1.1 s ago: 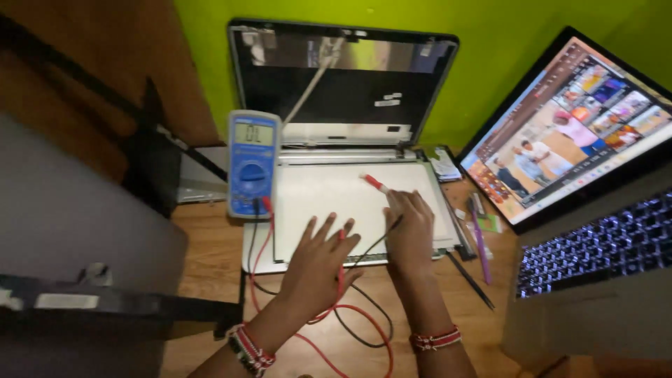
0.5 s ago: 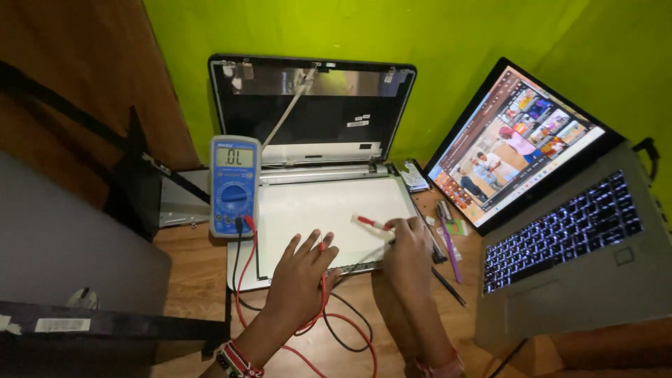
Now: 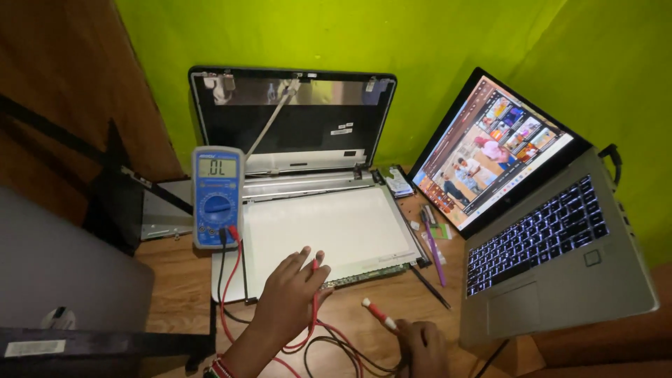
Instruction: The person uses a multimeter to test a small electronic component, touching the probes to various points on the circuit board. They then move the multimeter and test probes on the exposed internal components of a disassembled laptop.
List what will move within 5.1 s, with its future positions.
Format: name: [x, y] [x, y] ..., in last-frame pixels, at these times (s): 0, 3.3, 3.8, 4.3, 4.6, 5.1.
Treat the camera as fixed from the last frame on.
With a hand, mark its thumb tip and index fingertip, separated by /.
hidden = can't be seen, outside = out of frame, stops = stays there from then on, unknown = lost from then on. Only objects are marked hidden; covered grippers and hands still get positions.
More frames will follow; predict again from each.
laptop LCD panel: [331, 237] [321, 96] stops
red test probe with lead: [315, 286] [280, 177] [275, 263] [270, 345] [246, 352] [262, 348]
black test probe with lead: [403, 360] hidden hidden hidden hidden [310, 289]
small red and white screwdriver: [381, 316] hidden hidden [359, 331] stops
left hand: [332, 290]/[327, 271] [282, 160]/[252, 146] unknown

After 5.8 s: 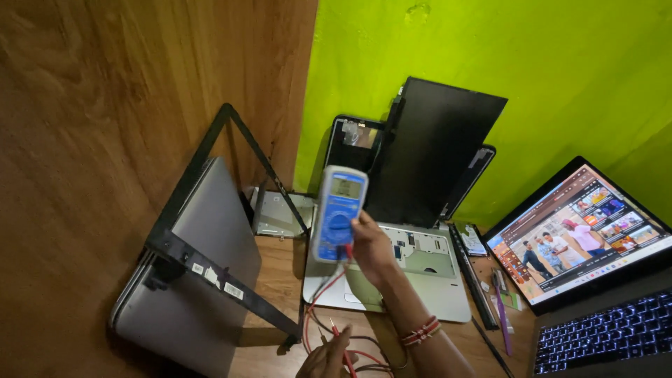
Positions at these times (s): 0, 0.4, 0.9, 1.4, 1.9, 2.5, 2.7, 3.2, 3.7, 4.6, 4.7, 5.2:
blue digital multimeter: [339, 215] [333, 235] [287, 240] [280, 231] [275, 213] stops
red test probe with lead: [342, 347] [340, 348] [343, 347] [342, 346] [343, 346] [342, 349] [333, 350] [350, 349] [347, 346] [293, 361] [290, 362] [281, 364]
small red and white screwdriver: [434, 363] [434, 363] [434, 363] [434, 363] [434, 363] [434, 363] [434, 363] [434, 363] [434, 363] [446, 367] outside outside
black laptop screen bezel frame: [229, 226] [229, 226] [229, 226] [226, 202] [235, 180] [243, 211] stops
left hand: [358, 355]/[353, 322] [336, 363]/[351, 335] [335, 366]/[353, 339] [336, 356]/[349, 330] [336, 355]/[349, 329] [338, 358]/[353, 341] [342, 361]/[345, 338] [347, 355]/[359, 335] [348, 348]/[357, 327] [306, 376]/[299, 343] outside/[303, 349] [296, 362]/[299, 352]
right hand: [358, 221]/[344, 210] [338, 233]/[326, 227] [300, 239]/[294, 226] [295, 226]/[289, 212] [286, 211]/[285, 201] [306, 237]/[308, 216] [343, 356]/[331, 334] unknown

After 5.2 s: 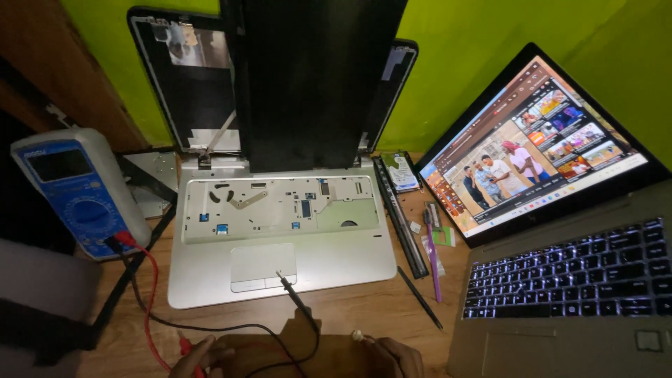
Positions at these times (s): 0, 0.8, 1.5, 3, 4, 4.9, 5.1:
red test probe with lead: [191, 355] [198, 373] outside [208, 367] [254, 293] [252, 297] [250, 297]
black test probe with lead: [296, 299] [296, 299] [302, 302] [368, 325] [363, 335] [408, 295] [403, 293]
small red and white screwdriver: [364, 340] [370, 338] outside hidden hidden hidden hidden
left hand: [208, 349]/[215, 332] [213, 365]/[217, 337] outside/[182, 350] [224, 359]/[223, 323] [267, 310]/[268, 274] stops
right hand: [373, 344]/[364, 342] [388, 341]/[384, 343] [298, 332]/[318, 281] [368, 310]/[362, 275] [367, 330]/[366, 328] [419, 298]/[405, 284] [415, 295]/[399, 283]

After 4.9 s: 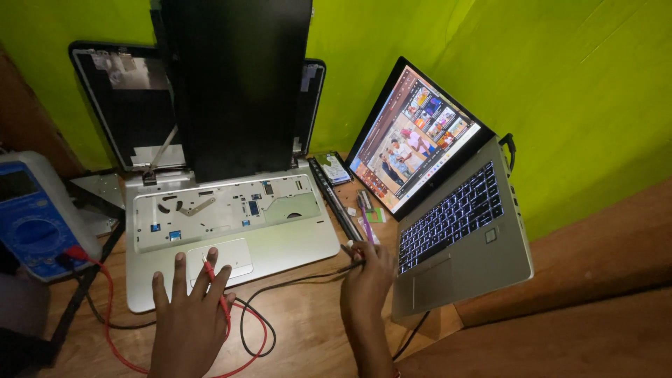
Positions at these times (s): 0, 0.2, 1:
black test probe with lead: [355, 265] [351, 266] [345, 254]
right hand: [361, 259]/[349, 251] [359, 260]/[344, 253] [358, 234]/[343, 231]

